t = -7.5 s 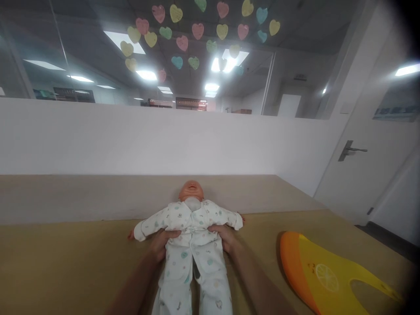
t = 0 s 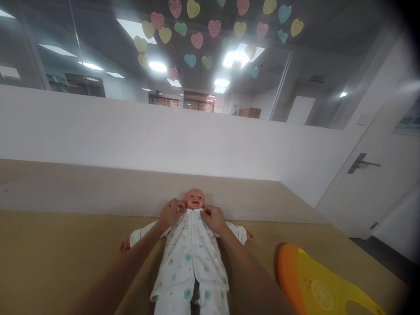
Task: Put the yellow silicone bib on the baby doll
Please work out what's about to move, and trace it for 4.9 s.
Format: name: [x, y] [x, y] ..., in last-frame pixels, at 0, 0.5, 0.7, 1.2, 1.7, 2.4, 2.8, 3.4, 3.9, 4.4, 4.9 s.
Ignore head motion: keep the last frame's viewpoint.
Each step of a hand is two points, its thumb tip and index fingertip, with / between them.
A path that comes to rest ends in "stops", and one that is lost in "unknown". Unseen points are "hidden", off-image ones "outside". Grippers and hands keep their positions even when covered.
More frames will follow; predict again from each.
left hand: [184, 209]/[184, 211] [185, 207]/[186, 209] [183, 209]/[186, 211] [183, 213]/[183, 213] [185, 208]/[184, 208] [186, 208]/[186, 202] [186, 207]/[190, 196] [183, 203]/[188, 197] [185, 207]/[186, 199] [183, 210]/[186, 197] [182, 210]/[183, 210]
right hand: [202, 211]/[202, 216] [205, 210]/[203, 213] [204, 217]/[200, 216] [203, 215]/[206, 214] [204, 210]/[210, 211] [205, 209]/[206, 211] stops

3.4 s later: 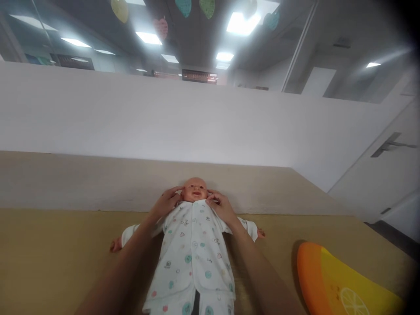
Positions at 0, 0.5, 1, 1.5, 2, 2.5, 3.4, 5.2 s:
baby doll in white pajamas: [193, 247] [192, 248] [193, 248] [192, 249] [192, 249] [193, 249] [193, 248] [192, 229]
left hand: [180, 197]/[186, 189] [182, 201]/[184, 192] [181, 205]/[184, 190] [179, 205]/[180, 205] [179, 205]/[181, 207] unknown

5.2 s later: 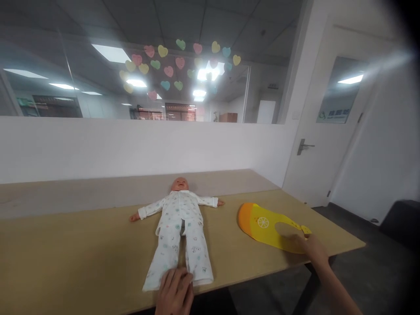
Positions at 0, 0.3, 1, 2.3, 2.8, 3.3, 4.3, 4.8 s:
yellow silicone bib with orange pocket: [264, 223] [264, 223] [264, 224] [235, 258] [216, 248] [183, 207] [182, 211] [181, 213]

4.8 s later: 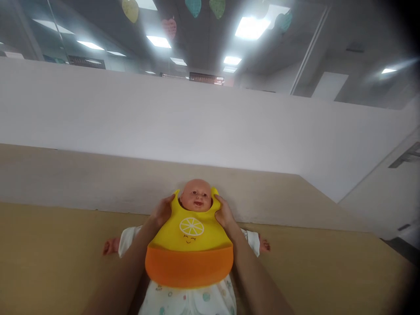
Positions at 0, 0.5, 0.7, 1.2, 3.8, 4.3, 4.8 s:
yellow silicone bib with orange pocket: [191, 234] [190, 244] [189, 245] [190, 245] [190, 252] stops
left hand: [179, 197]/[187, 195] [185, 202]/[192, 197] [179, 196]/[190, 194] [165, 190]/[187, 194] [180, 209]/[186, 206] [180, 209]/[185, 207] [183, 208]/[184, 203]

